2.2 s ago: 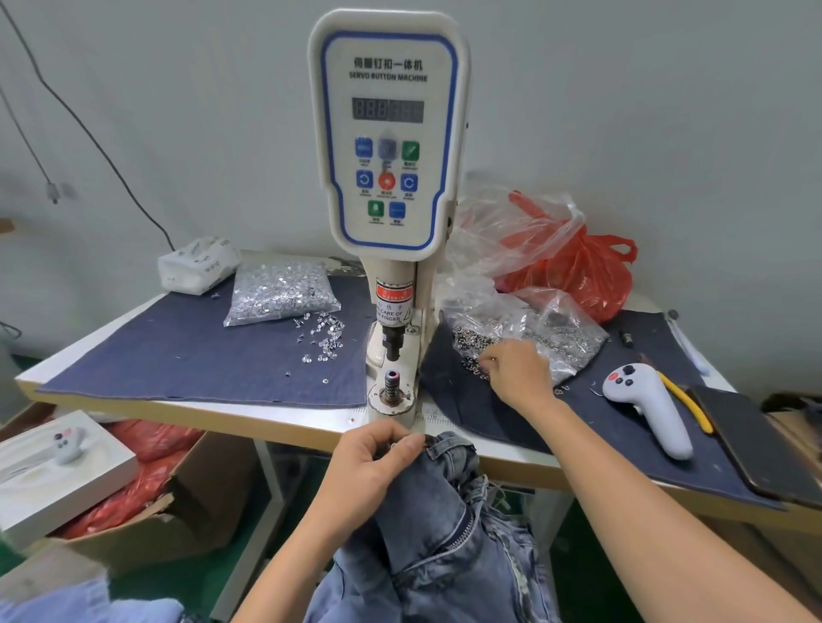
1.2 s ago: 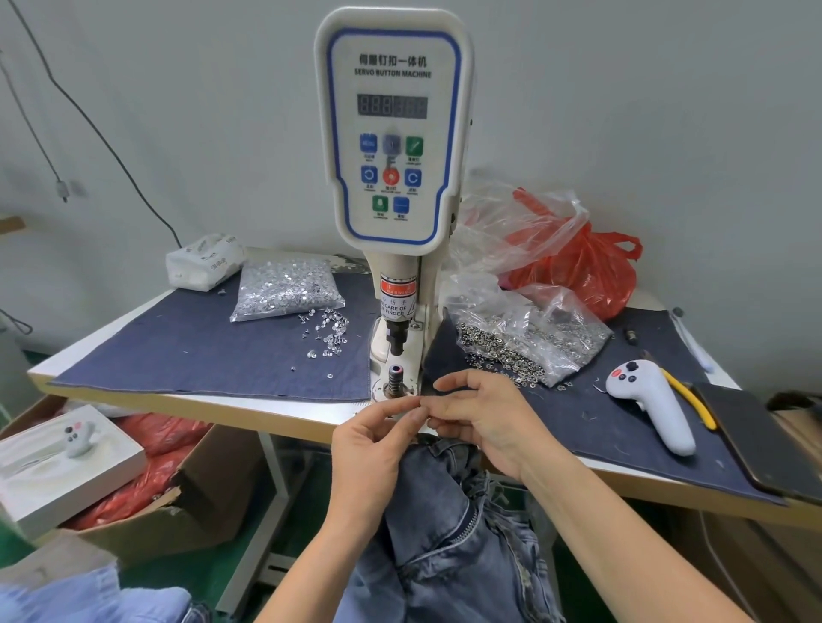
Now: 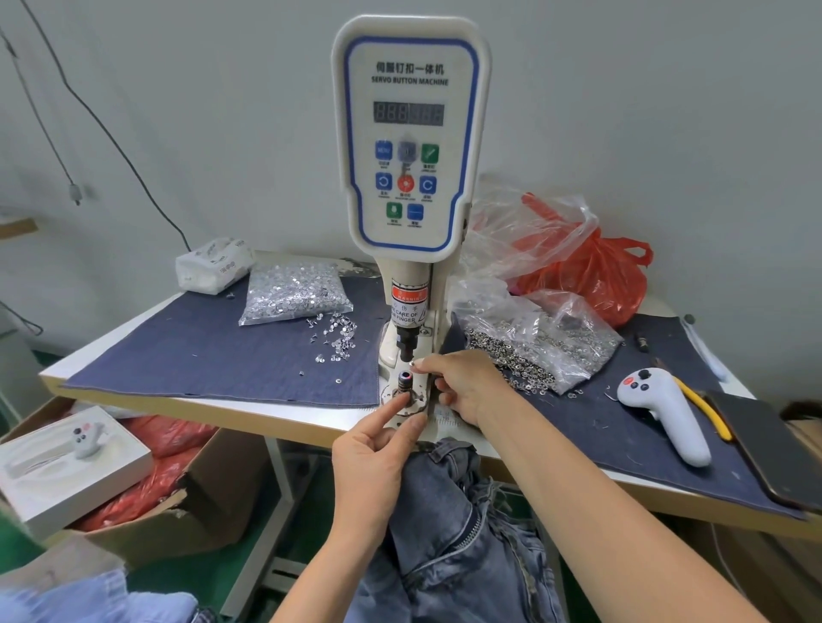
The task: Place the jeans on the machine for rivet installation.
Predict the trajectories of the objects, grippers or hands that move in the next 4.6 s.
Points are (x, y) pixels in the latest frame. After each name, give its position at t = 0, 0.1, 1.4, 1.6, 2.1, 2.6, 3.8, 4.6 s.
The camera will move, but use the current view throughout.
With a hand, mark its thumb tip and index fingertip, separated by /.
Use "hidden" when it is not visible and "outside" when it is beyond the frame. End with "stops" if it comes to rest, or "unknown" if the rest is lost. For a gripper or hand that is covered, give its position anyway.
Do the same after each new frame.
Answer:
blue denim jeans: (452, 540) (452, 540) (452, 540) (452, 540) (437, 528) (432, 495) (434, 493) (436, 504)
left hand: (425, 418)/(413, 389) (424, 420)/(417, 395) (421, 418)/(418, 398) (424, 420)/(420, 404) (419, 419)/(421, 411) (373, 369)/(378, 386) (317, 342)/(326, 345) (388, 367)/(387, 359)
right hand: (409, 371)/(421, 364) (405, 371)/(417, 366) (409, 369)/(406, 367) (429, 375)/(417, 369) (412, 427)/(431, 455) (403, 448)/(415, 461) (402, 440)/(418, 454) (402, 441)/(417, 452)

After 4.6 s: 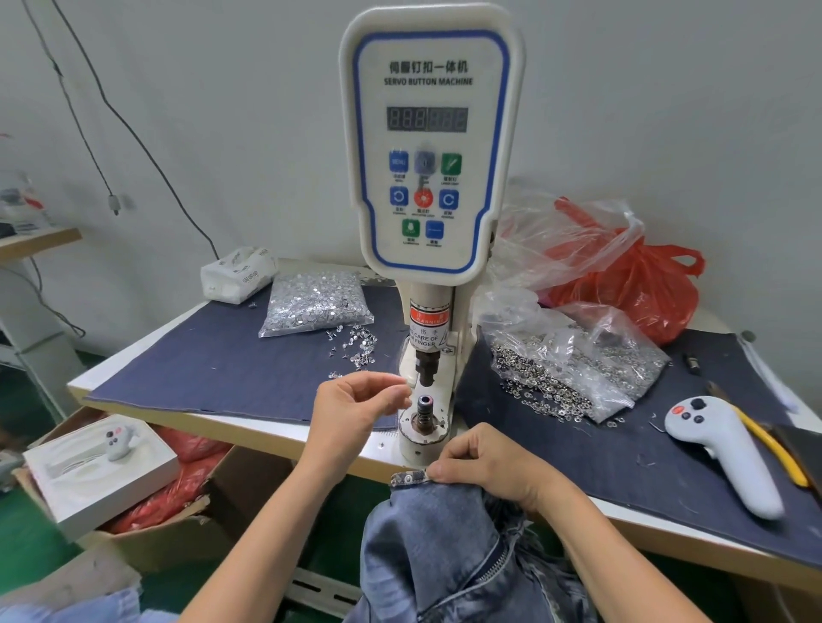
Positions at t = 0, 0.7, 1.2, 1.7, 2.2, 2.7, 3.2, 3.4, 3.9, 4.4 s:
blue denim jeans: (456, 552) (452, 555) (451, 555) (451, 557) (461, 570) (426, 569) (447, 535) (448, 522) (442, 507) (441, 514)
small silver washer: (410, 389) (421, 386) (428, 390) (417, 386) hidden hidden hidden hidden hidden hidden
left hand: (406, 391)/(405, 384) (421, 389)/(423, 388) (430, 392)/(431, 393) (415, 390)/(421, 386) (453, 487)/(442, 495) (432, 416)/(426, 423) (426, 411)/(430, 431) (425, 401)/(429, 429) (412, 396)/(415, 412) (420, 393)/(415, 419)
right hand: (420, 474)/(437, 489) (422, 473)/(437, 489) (422, 473)/(437, 488) (422, 470)/(439, 490) (437, 476)/(444, 485) (455, 433)/(449, 452) (450, 435)/(456, 434) (450, 413)/(454, 421) (444, 398)/(440, 410) (448, 411)/(450, 408)

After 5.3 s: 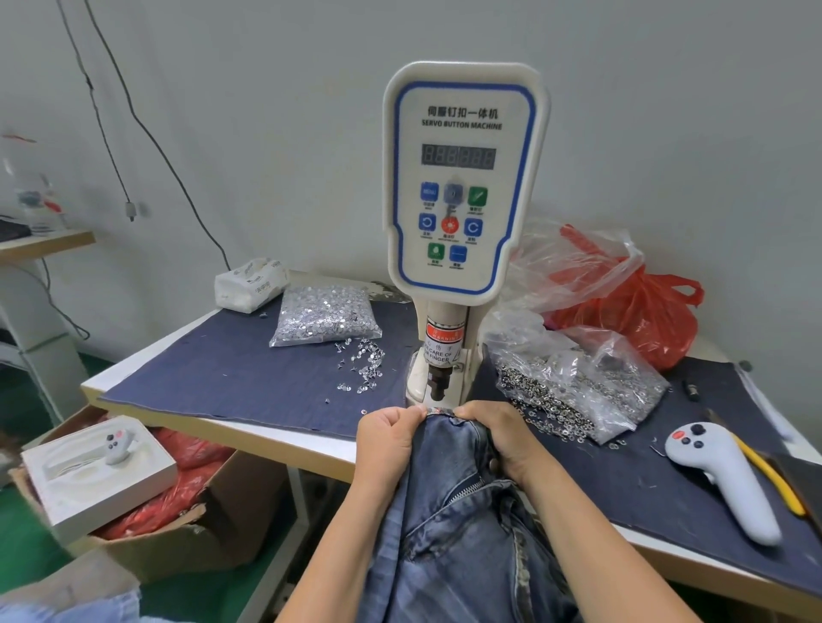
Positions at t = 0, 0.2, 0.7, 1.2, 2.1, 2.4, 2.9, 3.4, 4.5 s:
blue denim jeans: (456, 524) (458, 528) (455, 531) (453, 529) (477, 612) (487, 595) (468, 575) (471, 577) (469, 586)
left hand: (421, 405)/(414, 431) (419, 404)/(417, 424) (421, 407)/(417, 427) (421, 408)/(418, 430) (482, 486)/(472, 494) (483, 495)/(468, 512) (463, 471)/(446, 495) (465, 478)/(453, 501) (470, 489)/(453, 510)
right hand: (451, 413)/(448, 419) (452, 414)/(449, 422) (451, 414)/(450, 423) (451, 416)/(449, 425) (474, 478)/(476, 489) (518, 429)/(518, 448) (517, 405)/(524, 406) (538, 408)/(525, 406) (434, 410)/(440, 406)

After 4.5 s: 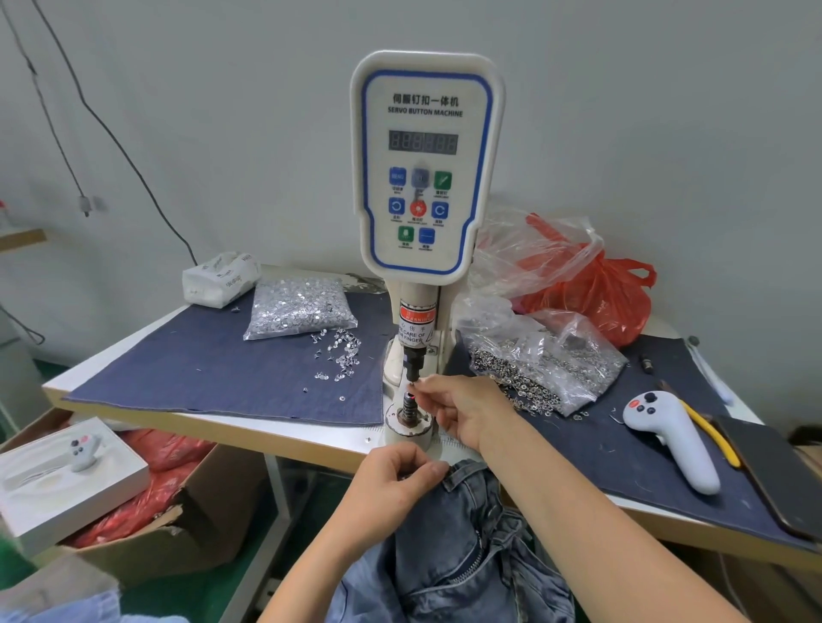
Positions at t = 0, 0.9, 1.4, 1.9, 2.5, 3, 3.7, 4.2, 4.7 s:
blue denim jeans: (447, 550) (445, 550) (448, 542) (440, 521) (444, 512) (445, 521) (445, 522) (444, 527) (441, 529)
small silver washer: hidden hidden hidden hidden hidden hidden (392, 361) (410, 387) (413, 389)
left hand: (446, 462)/(431, 482) (442, 463)/(431, 481) (435, 447)/(437, 456) (320, 360)/(330, 364) (347, 362)/(348, 365) (353, 371)/(360, 370) (393, 366)/(392, 364) (413, 388)/(416, 390) (420, 389)/(414, 389)
right hand: (410, 390)/(416, 386) (425, 385)/(421, 373) (438, 455)/(442, 462) stops

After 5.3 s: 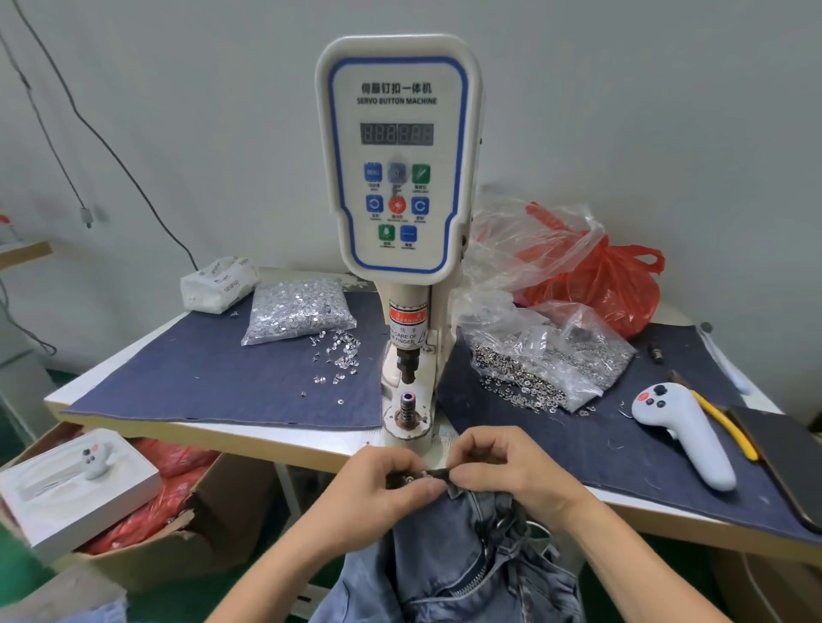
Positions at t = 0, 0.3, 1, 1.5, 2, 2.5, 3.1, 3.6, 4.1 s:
blue denim jeans: (447, 555) (430, 548) (434, 555) (439, 534) (430, 484) (430, 488) (436, 497) stops
left hand: (448, 485)/(432, 491) (439, 458)/(436, 465) (429, 457)/(423, 467) (418, 423)/(414, 437) (395, 392)/(404, 413) (397, 391)/(402, 420) (398, 391)/(411, 415) (394, 393)/(402, 414) (391, 394)/(403, 416)
right hand: (446, 474)/(446, 475) (441, 449)/(434, 442) (431, 467)/(430, 455) (429, 455)/(430, 441) (419, 407)/(419, 402) (424, 402)/(422, 401) (429, 399)/(421, 402) (431, 399)/(426, 400) (433, 399)/(429, 398)

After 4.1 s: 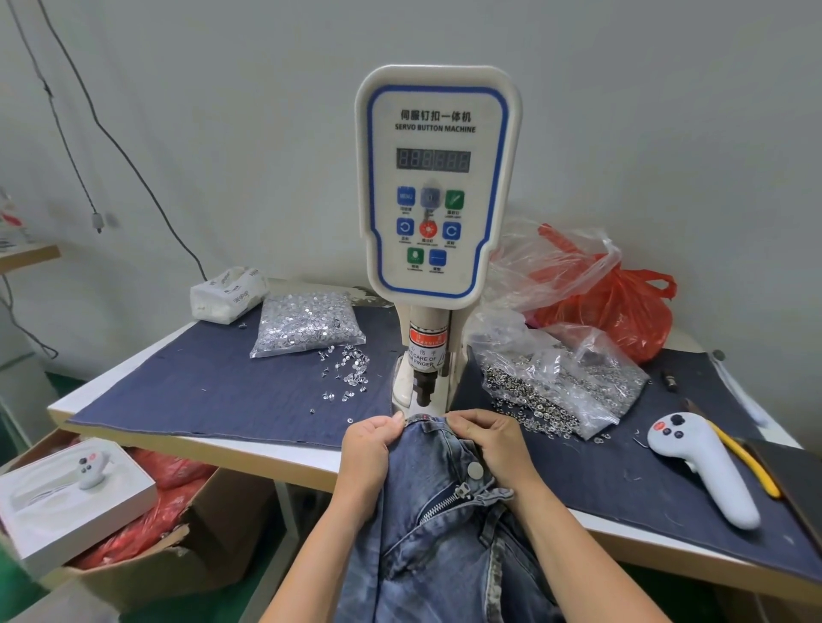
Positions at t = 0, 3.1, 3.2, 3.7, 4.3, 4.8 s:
blue denim jeans: (443, 527) outside outside outside (441, 622) outside
left hand: (403, 416)/(415, 439) outside outside outside (439, 486)/(432, 476) (443, 505)/(427, 522)
right hand: (447, 422)/(442, 421) outside outside (471, 613)/outside (438, 479)/(443, 481) (443, 495)/(434, 499)

